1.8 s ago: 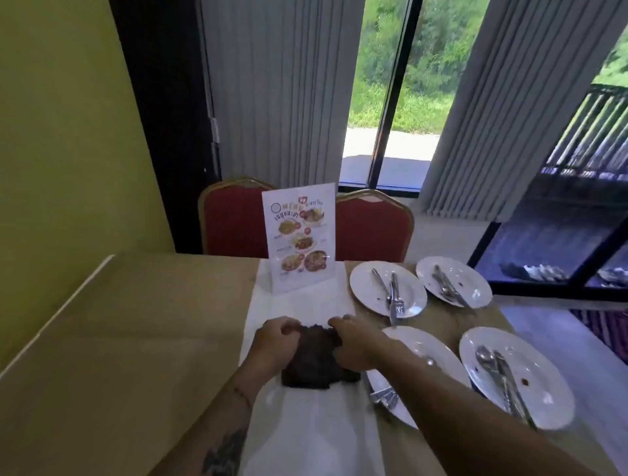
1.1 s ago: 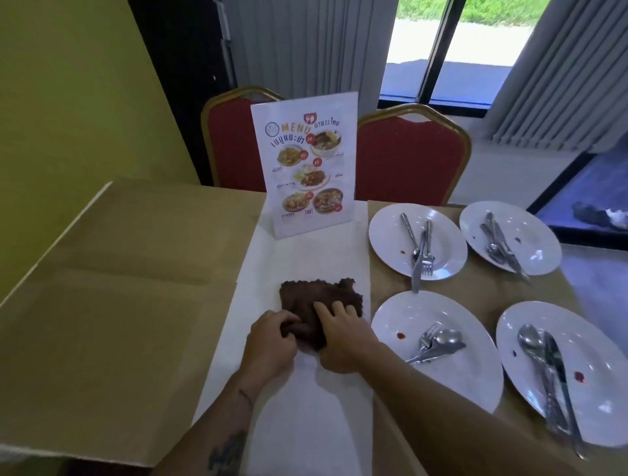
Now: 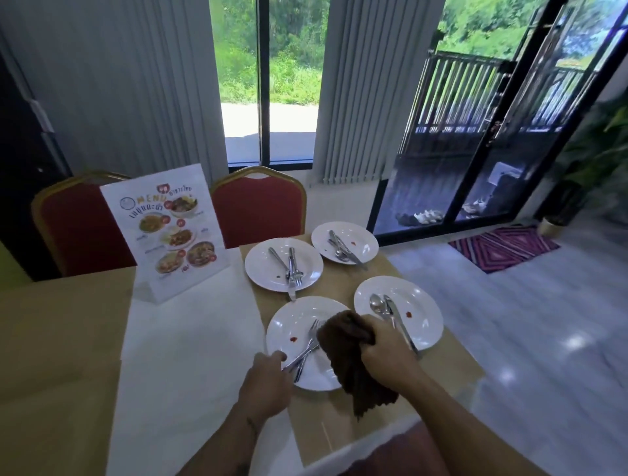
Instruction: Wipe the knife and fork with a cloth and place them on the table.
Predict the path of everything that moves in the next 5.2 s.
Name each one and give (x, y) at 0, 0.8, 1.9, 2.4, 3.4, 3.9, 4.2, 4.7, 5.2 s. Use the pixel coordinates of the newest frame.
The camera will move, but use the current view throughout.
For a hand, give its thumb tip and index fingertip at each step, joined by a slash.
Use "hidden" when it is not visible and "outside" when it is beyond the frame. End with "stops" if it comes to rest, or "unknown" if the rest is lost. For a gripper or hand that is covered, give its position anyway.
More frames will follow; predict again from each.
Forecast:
dark brown cloth: (350, 358) (316, 310) (228, 309) (226, 293) (215, 365) (165, 439) (121, 450) (109, 470) outside
silver table knife: (302, 356) (297, 330) (208, 325) (204, 320) (164, 291) (49, 369) outside outside outside
left hand: (289, 369)/(287, 359) (283, 355)/(287, 354) (196, 342)/(200, 339) (190, 347)/(189, 347) (156, 283)/(161, 291) (61, 370)/(77, 358) outside/(18, 475) outside outside
right hand: (369, 347)/(347, 330) (330, 324)/(308, 289) (234, 281)/(230, 283) (236, 267)/(231, 268) (209, 344)/(195, 351) (151, 414)/(143, 423) (122, 421)/(99, 437) (121, 427)/(96, 421) (116, 434)/(95, 428)

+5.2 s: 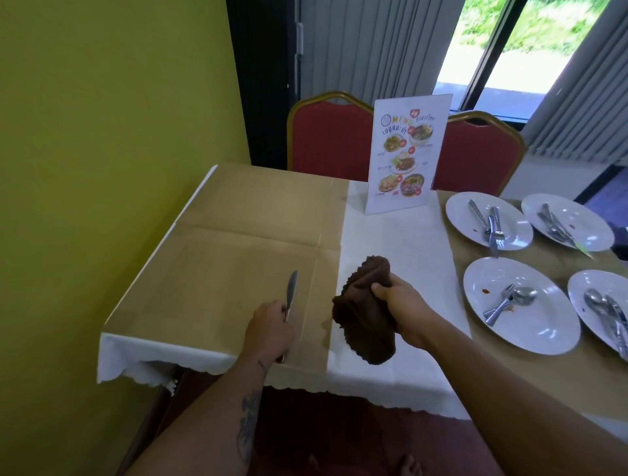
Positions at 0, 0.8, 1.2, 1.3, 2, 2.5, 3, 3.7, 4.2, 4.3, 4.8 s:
dark brown cloth: (364, 312) (406, 313) (533, 335) (559, 339) (594, 337) (543, 309) (515, 278) (457, 272) (456, 288) (457, 299) (448, 304)
silver table knife: (287, 310) (288, 287) (294, 309) stops
silver fork: (499, 303) (499, 303) (499, 303) (499, 303) (507, 300) (536, 292) (503, 276) (449, 262) (449, 271) (445, 253) (430, 250)
left hand: (287, 320)/(288, 321) (289, 304)/(291, 298) (445, 302)/(450, 299) (477, 313)/(478, 311) (495, 321)/(489, 319) (515, 319)/(520, 324) (470, 311)/(475, 312) (433, 228)/(441, 231) (444, 246)/(446, 251) (440, 241)/(442, 247) (434, 246)/(430, 247)
right hand: (374, 287)/(361, 277) (418, 287)/(409, 279) (555, 304)/(540, 304) (585, 311)/(565, 309) (606, 309)/(585, 308) (557, 291)/(548, 288) (532, 264)/(541, 261) (460, 259)/(468, 247) (475, 253)/(456, 263) (473, 257)/(451, 274) (447, 260)/(433, 274)

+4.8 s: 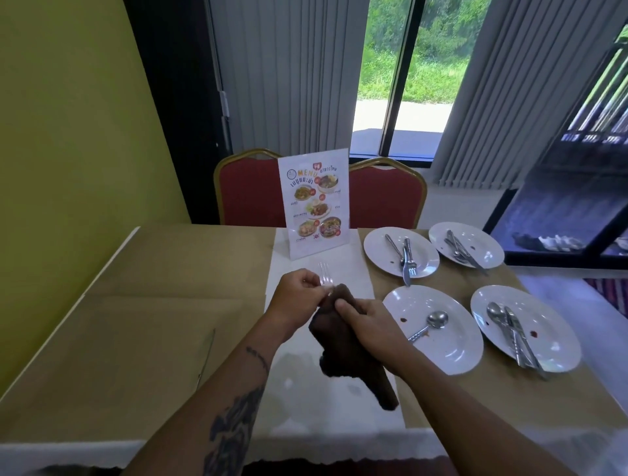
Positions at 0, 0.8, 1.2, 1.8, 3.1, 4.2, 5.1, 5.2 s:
dark brown cloth: (343, 343) (305, 379) (317, 397) (317, 399) (341, 392) (509, 366) (445, 318) (430, 326)
silver fork: (329, 292) (265, 315) (219, 376) (210, 389) hidden (213, 388) stops
silver spoon: (427, 327) (427, 327) (427, 327) (427, 327) (427, 327) (435, 324) (426, 327) (413, 331)
left hand: (328, 288)/(323, 290) (251, 307)/(250, 305) (221, 352)/(220, 352) (206, 362)/(207, 364) (249, 336)/(255, 331) (419, 337)/(418, 335) (405, 357)/(413, 356) (393, 361)/(401, 358)
right hand: (338, 301)/(330, 315) (292, 353)/(292, 359) (303, 371)/(301, 372) (308, 375)/(305, 376) (334, 364)/(327, 367) (501, 336)/(491, 338) (449, 293)/(453, 288) (435, 298)/(426, 295)

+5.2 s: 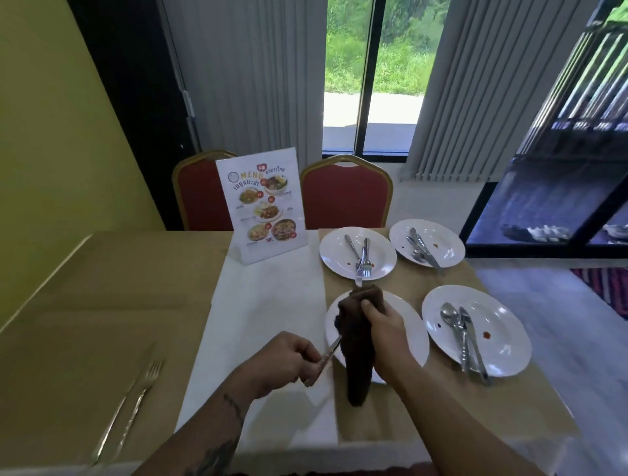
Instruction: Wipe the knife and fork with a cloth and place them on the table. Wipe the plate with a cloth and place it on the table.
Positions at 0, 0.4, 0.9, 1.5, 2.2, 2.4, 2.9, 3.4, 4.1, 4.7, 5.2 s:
dark brown cloth: (357, 336) (282, 378) (244, 386) (220, 402) (268, 428) (266, 430) (288, 404) (398, 370) (384, 348) (327, 315) (238, 353)
silver spoon: (339, 342) (275, 324) (213, 330) (172, 327) (143, 402) (147, 405) (160, 391) stops
white plate: (377, 337) (377, 337) (377, 337) (377, 337) (377, 337) (377, 337) (377, 337) (377, 337) (373, 335) (341, 336) (263, 326)
left hand: (312, 376)/(318, 373) (263, 380)/(254, 373) (223, 313)/(227, 308) (174, 314)/(183, 307) (150, 367)/(159, 363) (162, 367)/(164, 372) (169, 357)/(176, 355) (328, 356)/(318, 346) (347, 362)/(349, 346) (295, 349)/(314, 339) (214, 344)/(234, 326)
right hand: (364, 306)/(356, 303) (284, 343)/(277, 338) (244, 350)/(237, 347) (209, 368)/(206, 368) (251, 396)/(251, 395) (251, 399)/(252, 401) (281, 365)/(289, 363) (397, 328)/(406, 328) (374, 364)/(374, 373) (325, 337)/(316, 300) (235, 347)/(232, 335)

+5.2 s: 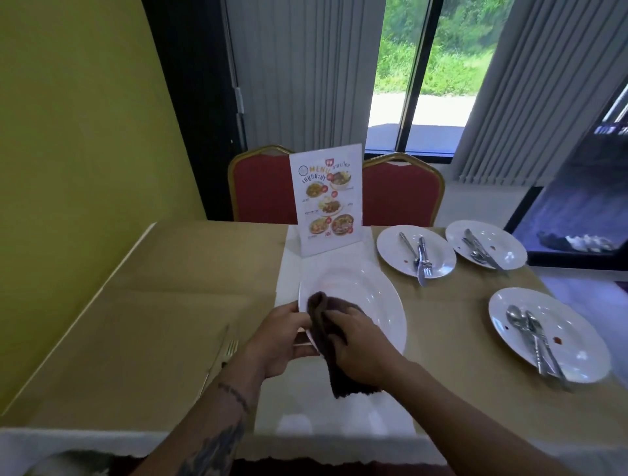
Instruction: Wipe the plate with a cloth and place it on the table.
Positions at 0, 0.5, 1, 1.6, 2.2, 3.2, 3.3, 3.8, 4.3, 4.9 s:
dark brown cloth: (331, 339) (356, 304) (322, 309) (390, 305) (324, 323) (328, 291) (329, 300) (359, 276) (318, 275) (303, 297)
white plate: (352, 314) (332, 309) (355, 308) (360, 307) (341, 298) (352, 318) (340, 311) (337, 313) (336, 314) (251, 297)
left hand: (311, 327)/(329, 312) (296, 331)/(311, 311) (314, 341)/(331, 304) (320, 337)/(334, 300) (305, 325)/(315, 293) (295, 329)/(312, 308) (287, 328)/(304, 304) (287, 331)/(300, 317) (285, 330)/(302, 304) (215, 329)/(223, 302)
right hand: (330, 332)/(322, 322) (359, 315)/(362, 294) (322, 322)/(318, 293) (394, 302)/(388, 280) (333, 323)/(319, 300) (312, 320)/(294, 277) (316, 326)/(295, 291) (361, 301)/(346, 264) (299, 304)/(288, 257) (310, 312)/(302, 305)

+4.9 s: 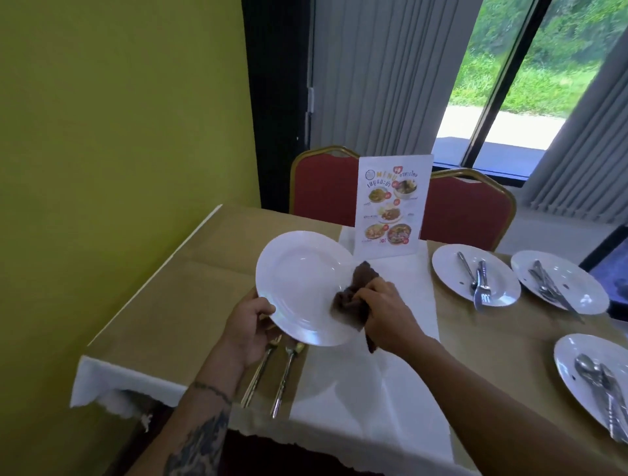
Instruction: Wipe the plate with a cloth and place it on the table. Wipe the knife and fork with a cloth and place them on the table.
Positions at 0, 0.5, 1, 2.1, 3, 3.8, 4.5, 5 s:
dark brown cloth: (355, 297) (366, 303) (356, 332) (427, 362) outside outside (530, 319) (453, 300)
white plate: (310, 288) (234, 296) (182, 334) (195, 320) stops
silver table knife: (615, 395) (615, 395) (615, 395) (615, 395) outside outside outside (498, 241)
left hand: (272, 311)/(283, 287) (221, 340)/(215, 320) (178, 380)/(170, 372) (199, 350)/(205, 350) outside outside (500, 370)/(508, 365) (408, 255)/(414, 252)
right hand: (361, 313)/(353, 305) (384, 288)/(365, 285) (369, 314)/(356, 312) (445, 338)/(418, 345) outside outside (565, 314)/(542, 292) (461, 278)/(467, 269)

